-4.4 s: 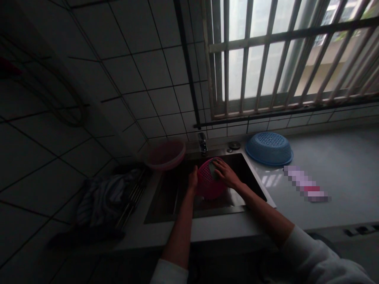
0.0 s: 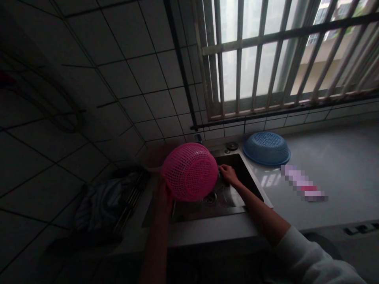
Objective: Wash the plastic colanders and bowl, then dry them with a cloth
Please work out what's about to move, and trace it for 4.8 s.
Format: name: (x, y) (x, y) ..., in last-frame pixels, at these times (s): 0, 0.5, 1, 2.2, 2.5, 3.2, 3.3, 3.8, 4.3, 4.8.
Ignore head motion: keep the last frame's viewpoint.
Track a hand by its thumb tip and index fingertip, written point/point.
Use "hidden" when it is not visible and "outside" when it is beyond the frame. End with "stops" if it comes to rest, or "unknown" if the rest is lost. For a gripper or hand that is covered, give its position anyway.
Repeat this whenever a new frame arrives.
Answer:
pink plastic colander: (189, 172) (156, 146) (159, 153) stops
blue plastic colander: (266, 147) (266, 147) (266, 147) (282, 122) (289, 83) (214, 189) (210, 189) (207, 178) stops
green dishcloth: (221, 170) hidden hidden (287, 136) (291, 135) hidden hidden hidden hidden hidden
left hand: (164, 175)/(170, 172) (164, 151)/(160, 154) (181, 162)/(179, 157) (200, 180)/(202, 181) (200, 179)/(201, 178) (187, 174)/(189, 171) (186, 174)/(188, 170) (192, 148)/(191, 138) (199, 138)/(201, 135) (192, 152)/(190, 147)
right hand: (220, 167)/(217, 169) (215, 175)/(213, 176) (213, 174)/(215, 177) (290, 128)/(294, 125) (296, 123)/(298, 120) (232, 176)/(234, 175) (229, 178)/(231, 178) (226, 174)/(228, 177) stops

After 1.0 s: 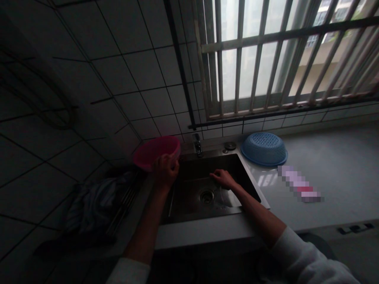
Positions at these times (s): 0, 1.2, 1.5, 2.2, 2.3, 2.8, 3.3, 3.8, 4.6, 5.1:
blue plastic colander: (264, 148) (280, 124) (289, 84) (211, 189) (207, 189) (204, 178) stops
left hand: (179, 162)/(176, 156) (198, 180)/(199, 181) (197, 179)/(199, 178) (185, 174)/(186, 171) (184, 174)/(186, 170) (190, 148)/(189, 138) (197, 138)/(200, 135) (190, 152)/(188, 146) (191, 180)/(193, 171) (194, 181)/(194, 171)
right hand: (211, 175)/(213, 177) (288, 129)/(292, 127) (295, 124)/(297, 121) (230, 176)/(231, 176) (227, 179)/(229, 179) (223, 175)/(226, 177) (222, 175)/(226, 178) (223, 175)/(225, 177) (221, 177)/(222, 175) (223, 175)/(223, 174)

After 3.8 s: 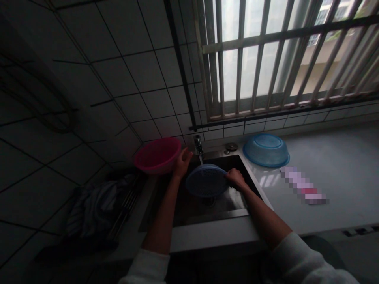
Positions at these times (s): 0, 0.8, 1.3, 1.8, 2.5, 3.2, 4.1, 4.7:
blue plastic colander: (207, 181) (207, 184) (208, 183) (208, 184) (208, 187) (209, 187) (208, 188) (199, 195)
left hand: (192, 154)/(189, 148) (193, 182)/(195, 173) (196, 183)/(196, 173) (195, 184)/(196, 174) (193, 185)/(196, 175) (193, 185)/(195, 175) (191, 184)/(194, 175) (183, 184)/(186, 180)
right hand: (225, 177)/(227, 179) (223, 178)/(224, 177) (225, 177)/(225, 176) (225, 178)/(225, 177) (224, 179)/(224, 178) (224, 179)/(224, 178) (221, 177)/(222, 174) (199, 165)/(198, 166)

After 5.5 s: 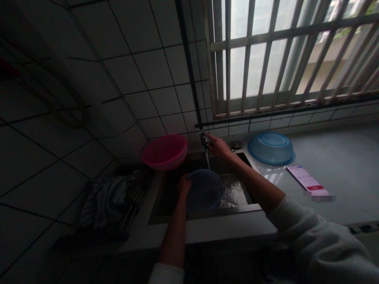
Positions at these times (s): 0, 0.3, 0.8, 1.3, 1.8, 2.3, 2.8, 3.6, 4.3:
blue plastic colander: (204, 190) (204, 189) (206, 182) (209, 178) (206, 178) (204, 178) (203, 179) (204, 180) (210, 186)
green dishcloth: hidden hidden (221, 179) (217, 183) (226, 167) (229, 169) hidden hidden (216, 187)
left hand: (188, 179)/(191, 175) (189, 178)/(191, 174) (192, 171)/(194, 172) (191, 166)/(192, 168) (190, 167)/(190, 170) (188, 168)/(188, 170) (188, 168)/(188, 170) (190, 169)/(189, 170) (198, 171)/(197, 173)
right hand: (209, 145)/(206, 133) (213, 162)/(209, 147) (221, 180)/(216, 175) (217, 188)/(215, 179) (225, 161)/(225, 165) (226, 165)/(226, 161) (227, 157)/(231, 167) (228, 157)/(230, 166) (217, 190)/(215, 192)

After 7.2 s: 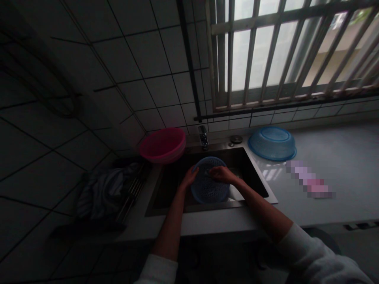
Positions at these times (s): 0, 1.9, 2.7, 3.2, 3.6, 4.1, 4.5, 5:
blue plastic colander: (210, 181) (220, 169) (225, 173) stops
green dishcloth: (209, 173) (203, 173) (211, 163) (205, 173) (203, 175) (208, 167) (209, 166) (204, 176)
left hand: (200, 166)/(201, 165) (203, 161)/(203, 159) (209, 163)/(211, 162) (202, 161)/(210, 165) unknown
right hand: (214, 179)/(208, 175) (202, 169)/(201, 171) (208, 161)/(207, 164) (204, 170)/(204, 170) (202, 174)/(201, 172) (207, 166)/(207, 167) (208, 164)/(207, 166) (202, 175)/(204, 177)

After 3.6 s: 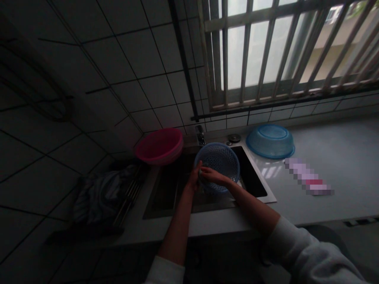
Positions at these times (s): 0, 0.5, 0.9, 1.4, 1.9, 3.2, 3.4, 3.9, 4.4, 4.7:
green dishcloth: (202, 175) (207, 167) (207, 166) (203, 176) (202, 178) (209, 166) (214, 161) (213, 163) (208, 167) (203, 178)
right hand: (201, 174)/(200, 173) (205, 166)/(205, 167) (206, 164)/(206, 166) (201, 175)/(203, 177) (200, 179)/(201, 180) (208, 163)/(207, 165) (211, 159)/(210, 161) (210, 160)/(210, 163) (206, 165)/(206, 167) (202, 179)/(204, 179)

